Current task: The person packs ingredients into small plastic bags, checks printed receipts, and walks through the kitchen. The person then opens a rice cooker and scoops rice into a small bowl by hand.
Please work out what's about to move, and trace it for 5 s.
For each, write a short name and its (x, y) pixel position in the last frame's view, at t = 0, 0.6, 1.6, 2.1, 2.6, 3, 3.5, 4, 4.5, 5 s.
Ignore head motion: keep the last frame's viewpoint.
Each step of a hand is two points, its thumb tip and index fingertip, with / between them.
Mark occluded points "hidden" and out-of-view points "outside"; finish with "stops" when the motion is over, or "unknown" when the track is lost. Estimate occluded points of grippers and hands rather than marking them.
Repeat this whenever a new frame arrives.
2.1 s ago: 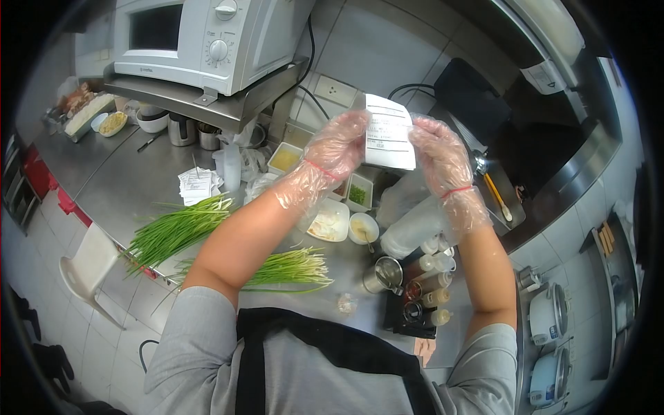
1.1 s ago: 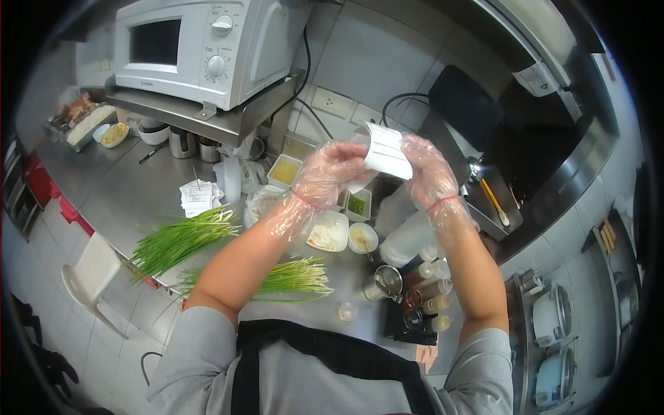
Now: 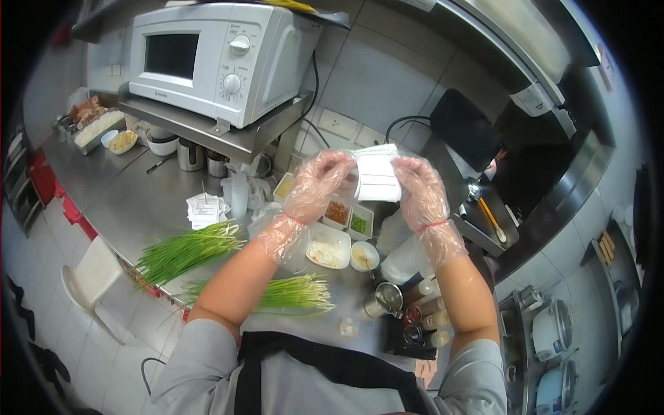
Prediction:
white printed receipt: (378, 174) (378, 173) (368, 181) (366, 174) (336, 209) (361, 197) (348, 174) (337, 168) (330, 165) (327, 173)
white printed receipt: hidden hidden hidden hidden (378, 146) (390, 211) (413, 173) (491, 63) (492, 54) (494, 57)
left hand: (348, 166)/(351, 162) (352, 178)/(357, 171) (350, 186)/(340, 157) (342, 180)/(332, 167) (328, 215)/(337, 202) (343, 189)/(354, 182) (335, 166)/(335, 151) (324, 174)/(305, 142) (316, 173)/(297, 140) (308, 174)/(291, 146)
right hand: (399, 171)/(400, 163) (399, 172)/(401, 166) (387, 184)/(383, 168) (393, 177)/(393, 158) (397, 148)/(393, 126) (407, 203)/(390, 182) (434, 175)/(423, 167) (502, 73)/(507, 70) (505, 60)/(515, 62) (361, 172)/(325, 184)

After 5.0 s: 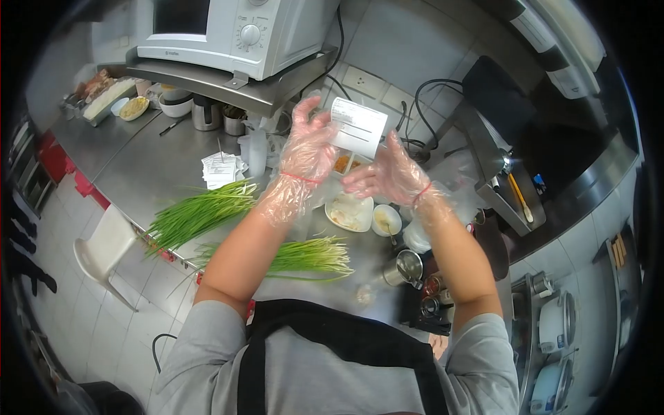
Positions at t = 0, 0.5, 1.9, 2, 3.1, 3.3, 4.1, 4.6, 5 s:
white printed receipt: (357, 128) (372, 146) (401, 142) (401, 142) (200, 303) (185, 302) (278, 238) (251, 275) (322, 218)
white printed receipt: hidden (369, 94) (421, 90) (420, 89) (222, 139) (221, 168) stops
left hand: (336, 128)/(316, 98) (344, 155)/(350, 132) (375, 163)/(371, 119) (372, 162)/(371, 118) (200, 311)/(197, 301) (186, 315)/(179, 302) (271, 245)/(277, 233) (249, 283)/(246, 271) (319, 239)/(317, 209)
right hand: (395, 129)/(353, 141) (393, 106)/(394, 92) (439, 103)/(453, 80) (439, 103)/(453, 80) (224, 136)/(231, 131) (228, 175)/(234, 161) (540, 101)/(534, 102) (526, 84)/(527, 80) (542, 90)/(538, 72)

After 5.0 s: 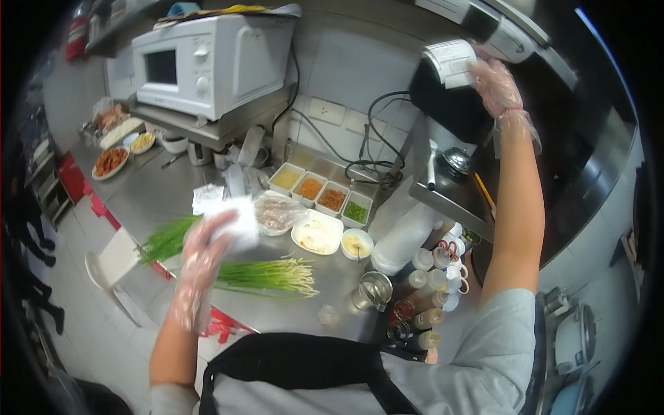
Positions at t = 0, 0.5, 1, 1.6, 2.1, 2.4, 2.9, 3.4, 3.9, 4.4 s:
white printed receipt: (233, 223) (265, 117) (243, 103) (203, 111) (192, 116) (169, 159) (97, 302) hidden outside (61, 298)
white printed receipt: (452, 62) (300, 95) (272, 89) outside outside hidden hidden hidden hidden hidden
white printed receipt: hidden hidden hidden hidden hidden hidden (101, 284) (80, 359) (49, 297) (57, 280)
left hand: (230, 240)/(231, 216) (261, 96)/(271, 88) (239, 92)/(247, 89) (187, 118)/(190, 115) (173, 125)/(178, 119) (152, 161)/(155, 158) (96, 301)/(96, 292) unknown
right hand: (472, 63)/(469, 46) (322, 92)/(332, 73) (291, 87)/(301, 82) outside outside (213, 79)/(205, 68) (121, 293)/(108, 280) (87, 354)/(75, 351) (57, 294)/(44, 286) (58, 271)/(49, 271)

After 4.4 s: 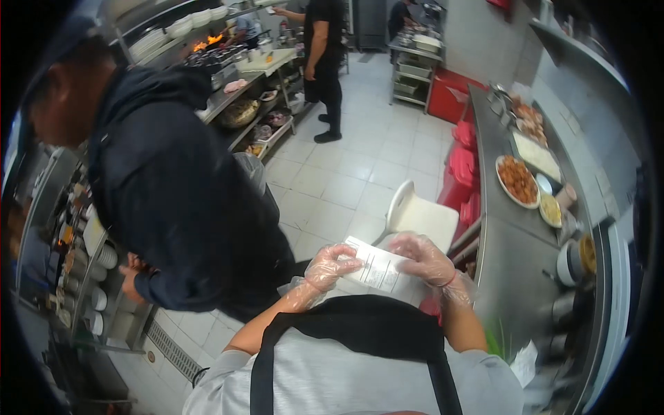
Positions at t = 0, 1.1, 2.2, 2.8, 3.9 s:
white printed receipt: (360, 261) (250, 115) (213, 99) (233, 88) (250, 119)
white printed receipt: (386, 272) (303, 87) (271, 18) (264, 12) hidden
left hand: (358, 265)/(356, 258) (250, 115)/(248, 115) (214, 99)/(211, 100) (235, 86)/(233, 88) (251, 111)/(243, 118)
right hand: (400, 268)/(388, 244) (316, 82)/(315, 81) (273, 23)/(272, 23) (264, 16)/(267, 15) (248, 121)/(244, 124)

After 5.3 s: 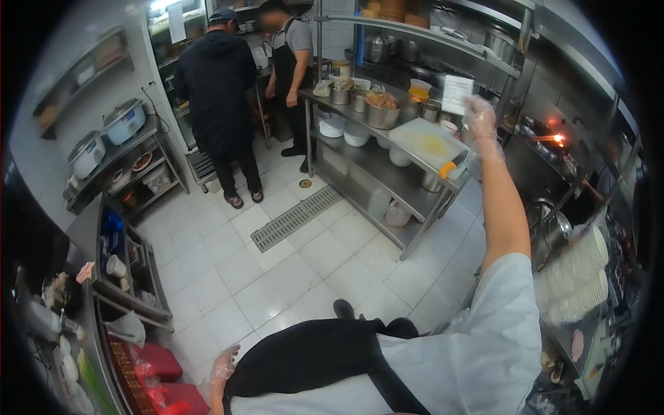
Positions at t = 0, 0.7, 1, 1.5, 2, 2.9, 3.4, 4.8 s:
white printed receipt: (456, 94) (457, 52) hidden hidden hidden hidden hidden hidden
left hand: (235, 363)/(236, 347) (283, 299)/(277, 296) (280, 310)/(269, 307) (279, 327)/(271, 338) (223, 374)/(221, 380) (124, 354)/(107, 370) (85, 359)/(72, 367) unknown
right hand: (470, 108)/(466, 97) (463, 57)/(463, 52) (438, 62)/(444, 58) (306, 210)/(305, 210) (261, 222)/(261, 221) (76, 305)/(63, 302) (50, 318)/(47, 321) unknown

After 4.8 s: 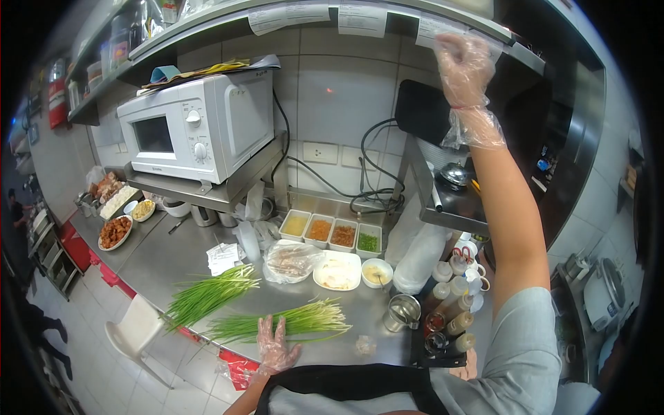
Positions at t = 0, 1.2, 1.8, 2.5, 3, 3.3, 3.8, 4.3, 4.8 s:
small white bowl: hidden hidden hidden hidden hidden hidden (484, 268) (491, 266) (467, 338)
right hand: (438, 46)/(442, 36) (409, 69)/(403, 51) (476, 308)/(475, 305) (559, 296)/(560, 290) (493, 271)/(492, 270) (479, 273)/(479, 274) (481, 273)/(481, 273) (497, 267)/(500, 265) (504, 306)/(502, 302)

